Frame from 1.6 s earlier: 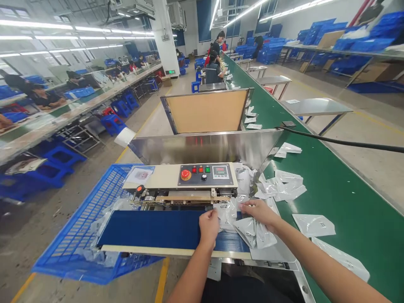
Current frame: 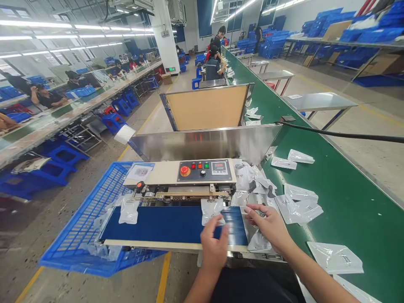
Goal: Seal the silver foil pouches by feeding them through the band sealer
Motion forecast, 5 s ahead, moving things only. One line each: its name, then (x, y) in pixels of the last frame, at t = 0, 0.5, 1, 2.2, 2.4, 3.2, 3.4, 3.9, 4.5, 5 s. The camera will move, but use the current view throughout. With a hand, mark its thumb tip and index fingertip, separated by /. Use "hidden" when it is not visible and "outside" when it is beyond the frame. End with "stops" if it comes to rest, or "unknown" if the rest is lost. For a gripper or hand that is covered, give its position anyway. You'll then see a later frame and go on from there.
silver foil pouch: (259, 242) (251, 225) (225, 211) (147, 206) (147, 206) hidden hidden hidden hidden hidden
silver foil pouch: hidden hidden (242, 199) (249, 212) (234, 211) (185, 211) (185, 211) (185, 211) hidden hidden
silver foil pouch: hidden hidden hidden hidden hidden (253, 209) (251, 220) (219, 211) hidden hidden
left hand: (227, 225)/(222, 215) (242, 214)/(244, 225) (214, 202)/(216, 209) (239, 205)/(239, 218) (225, 201)/(227, 211) (242, 213)/(240, 205) (242, 210)/(244, 220) (212, 202)/(215, 207) (282, 231)/(271, 222) outside/(344, 286)
right hand: (245, 207)/(244, 206) (255, 214)/(254, 220) (251, 194)/(250, 200) unknown

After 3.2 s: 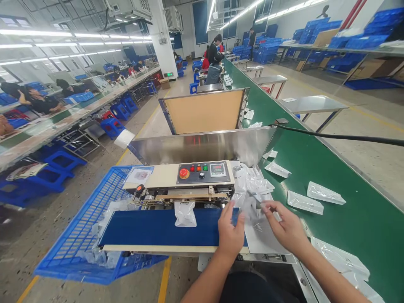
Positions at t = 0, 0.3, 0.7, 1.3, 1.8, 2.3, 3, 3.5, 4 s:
silver foil pouch: (252, 210) (250, 221) (219, 213) hidden hidden hidden hidden hidden hidden
bunch of silver foil pouches: hidden hidden hidden outside outside outside outside outside (358, 302)
left hand: (241, 214)/(239, 207) (240, 211)/(243, 221) (211, 204)/(214, 209) (280, 231)/(269, 223) outside/(343, 285) outside outside outside (294, 200)/(284, 194)
right hand: (263, 208)/(261, 207) (257, 209)/(259, 214) (240, 204)/(242, 210) outside outside outside outside outside (384, 302)/(368, 302)

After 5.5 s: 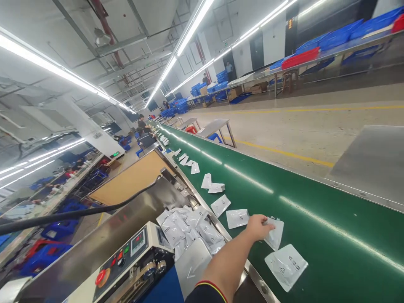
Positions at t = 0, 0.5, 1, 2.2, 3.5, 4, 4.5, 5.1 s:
small bunch of silver foil pouches: (273, 232) (306, 274) (267, 254) hidden hidden hidden hidden hidden
left hand: (275, 228)/(272, 226) (318, 273)/(316, 270) (263, 253)/(265, 255) (180, 274)/(179, 261) outside outside outside outside

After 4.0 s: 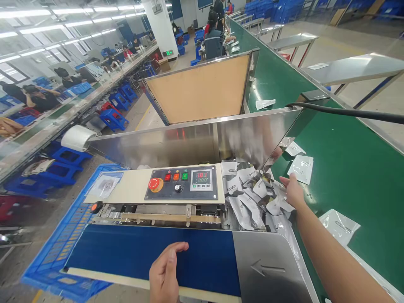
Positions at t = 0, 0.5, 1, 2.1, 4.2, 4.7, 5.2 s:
bunch of silver foil pouches: hidden hidden hidden (360, 255) outside (363, 281) outside
left hand: (172, 250)/(184, 246) (180, 241)/(189, 239) (167, 236)/(178, 234) (186, 232)/(196, 230) unknown

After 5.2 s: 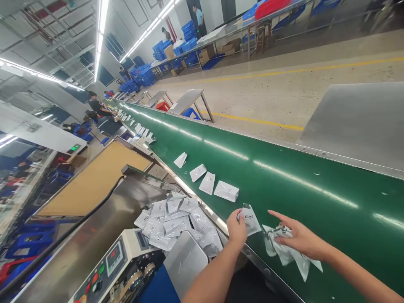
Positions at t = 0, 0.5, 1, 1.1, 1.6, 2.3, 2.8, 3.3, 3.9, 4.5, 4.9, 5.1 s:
bunch of silver foil pouches: (289, 248) (271, 245) (274, 250) (273, 250) (265, 247) (296, 268) outside outside outside outside outside hidden
small bunch of silver foil pouches: hidden (195, 196) (200, 199) (202, 201) (212, 193) (222, 185) (242, 207) (287, 241) (350, 298) outside outside hidden
left hand: (243, 215)/(243, 211) (257, 220)/(252, 210) (200, 185)/(196, 184) (201, 186)/(197, 185) (211, 196)/(214, 193) (224, 187)/(225, 178) (240, 201)/(239, 201) (286, 240)/(287, 237) (328, 273)/(336, 277) (285, 298)/(290, 292) outside outside
right hand: (272, 233)/(267, 217) (259, 230)/(256, 223) (266, 238)/(269, 240) (267, 239)/(270, 240) (260, 236)/(259, 220) (297, 270)/(290, 262) outside/(331, 296) outside outside outside outside unknown

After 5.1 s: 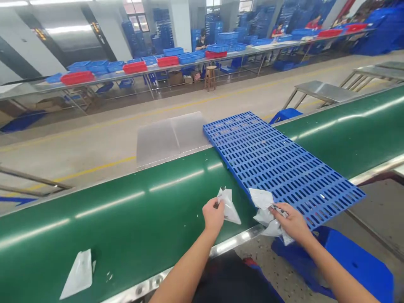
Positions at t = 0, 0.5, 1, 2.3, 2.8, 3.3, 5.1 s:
bunch of silver foil pouches: (268, 215) (290, 189) (288, 187) (288, 184) hidden hidden hidden
small bunch of silver foil pouches: (228, 206) (270, 179) (282, 179) (261, 168) hidden hidden hidden
silver foil pouch: (78, 274) (78, 274) (78, 274) (78, 274) (78, 274) (141, 283) hidden
left hand: (221, 200)/(224, 201) (274, 186)/(270, 173) (290, 196)/(282, 168) (268, 165)/(247, 160) (215, 241)/(211, 238) outside unknown
right hand: (268, 208)/(269, 209) (290, 186)/(292, 181) (284, 186)/(290, 171) (298, 160)/(297, 160) (204, 201)/(205, 200) (129, 278)/(141, 273) outside

